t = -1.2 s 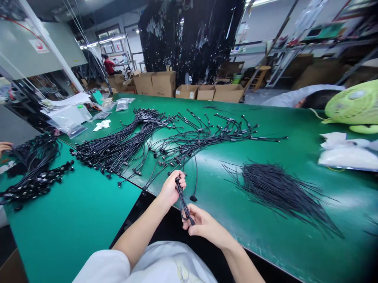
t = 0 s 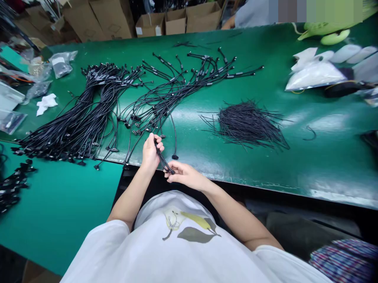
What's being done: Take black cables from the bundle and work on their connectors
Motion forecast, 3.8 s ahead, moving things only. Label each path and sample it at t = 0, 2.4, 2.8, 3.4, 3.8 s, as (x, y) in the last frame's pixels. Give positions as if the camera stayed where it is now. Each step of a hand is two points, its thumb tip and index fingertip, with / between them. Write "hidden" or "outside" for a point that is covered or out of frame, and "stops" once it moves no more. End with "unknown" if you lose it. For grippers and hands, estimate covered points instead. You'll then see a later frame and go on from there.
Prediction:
black cable with connectors: hidden (165, 140) (173, 135) (134, 91) (154, 102)
left hand: (153, 130)/(157, 137) (170, 148)/(168, 139) (175, 150)/(176, 145) (104, 155)/(104, 162) (120, 151)/(124, 152)
right hand: (168, 180)/(167, 172) (254, 166)/(245, 162) (217, 160)/(213, 150) (164, 44)/(162, 49) (187, 59)/(191, 63)

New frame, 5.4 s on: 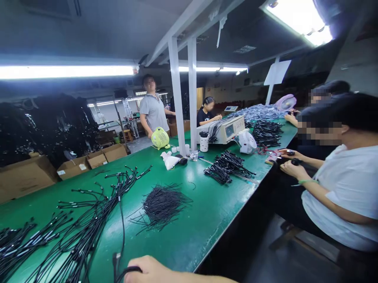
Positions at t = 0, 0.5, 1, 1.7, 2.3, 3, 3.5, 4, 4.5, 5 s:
black cable with connectors: (123, 271) outside outside outside outside outside outside outside outside outside
right hand: (123, 280)/(127, 278) (121, 277)/outside outside outside (115, 265)/(110, 281) (116, 259)/(116, 275) outside outside (179, 208)/(177, 207) (187, 194)/(186, 195)

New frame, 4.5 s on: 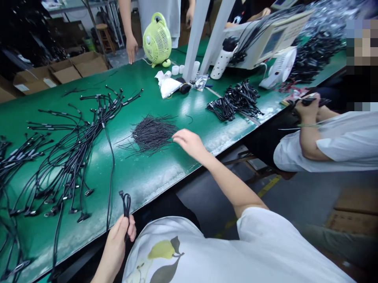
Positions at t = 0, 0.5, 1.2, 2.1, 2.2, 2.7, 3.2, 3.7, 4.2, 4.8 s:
black cable with connectors: (126, 209) (120, 201) (133, 187) (138, 186) (131, 181) (122, 184) (125, 188) (116, 190) (130, 186) (207, 112)
thin black twist tie: hidden (180, 125) (136, 195) (128, 188) (127, 187) (122, 183) (124, 190) (118, 194) hidden hidden
left hand: (131, 214)/(136, 222) (124, 204)/(127, 214) (134, 193)/(137, 183) unknown
right hand: (172, 140)/(170, 138) (182, 126)/(181, 127) (139, 196)/(140, 198) (131, 210)/(138, 205) (128, 206)/(133, 200) (120, 188)/(126, 189) (127, 195)/(129, 195) (124, 201)/(140, 207) (127, 190)/(121, 195) (205, 114)/(206, 117)

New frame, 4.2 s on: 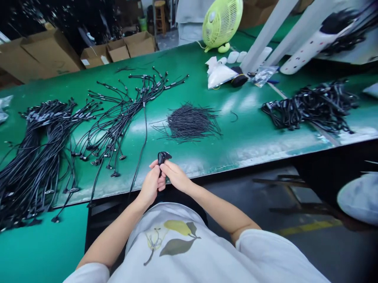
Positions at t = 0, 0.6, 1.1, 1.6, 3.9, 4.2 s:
black cable with connectors: (162, 161) (267, 111) hidden hidden hidden hidden
black cable with connectors: (146, 134) (146, 134) (147, 170) (90, 186) (159, 185) (160, 182)
left hand: (161, 162)/(165, 174) (137, 197)/(133, 187) (125, 216)/(137, 209) (91, 188)/(97, 188) unknown
right hand: (159, 164)/(152, 166) (263, 112)/(262, 116) (144, 154)/(139, 152) unknown

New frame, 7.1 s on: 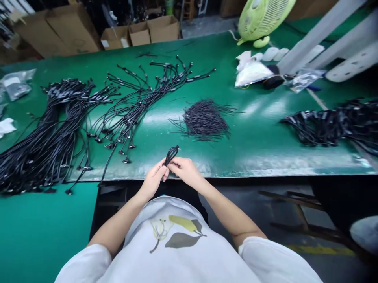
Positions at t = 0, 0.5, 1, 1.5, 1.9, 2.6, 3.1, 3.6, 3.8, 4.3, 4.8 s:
black cable with connectors: (169, 158) (167, 161) (174, 163) (163, 154) (161, 149) (159, 176) (157, 157) (162, 161) (166, 155) (310, 112) hidden
thin black twist tie: (168, 163) (166, 162) (163, 161) (161, 160) (159, 155) (158, 159) (158, 162) hidden hidden hidden hidden
left hand: (168, 164)/(171, 156) (162, 169)/(162, 173) (166, 173)/(166, 177) (161, 161)/(168, 159) (157, 161)/(160, 146) (159, 177)/(169, 177) (161, 172)/(162, 162) (166, 165)/(169, 166) (172, 160)/(172, 166) (157, 165)/(157, 160) (119, 153)/(115, 145)
right hand: (169, 164)/(166, 167) (161, 177)/(159, 172) (169, 175)/(170, 174) (166, 159)/(166, 165) (159, 155)/(165, 159) unknown

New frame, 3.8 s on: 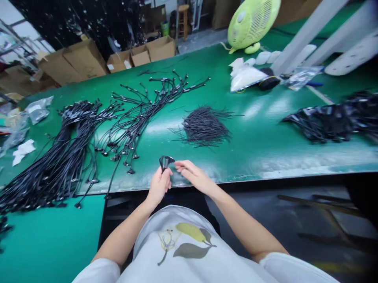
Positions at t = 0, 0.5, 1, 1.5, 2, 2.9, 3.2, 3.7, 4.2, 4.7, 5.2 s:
black cable with connectors: (165, 164) (301, 111) hidden hidden hidden hidden hidden hidden hidden hidden hidden
black cable with connectors: hidden hidden hidden hidden (145, 128) (91, 122) (107, 167) (110, 143) (134, 165) (140, 173) (145, 173)
black cable with connectors: hidden hidden hidden hidden hidden (158, 128) (163, 115) stops
left hand: (170, 169)/(172, 174) (158, 175)/(158, 170) (121, 165)/(117, 158) (130, 117)/(129, 115) (131, 134)/(137, 134) (22, 154)/(22, 156) (78, 164)/(90, 162) (71, 161)/(82, 153) (128, 169)/(136, 175) (130, 173)/(135, 175) (141, 179)/(151, 179)
right hand: (176, 173)/(171, 172) (286, 114)/(287, 119) (205, 130)/(202, 130) (164, 153)/(163, 155) (146, 108)/(147, 111) (158, 100)/(163, 104) (128, 154)/(134, 152) (158, 150)/(156, 150) (138, 160)/(143, 156) (146, 159)/(148, 167) (147, 158)/(140, 161)

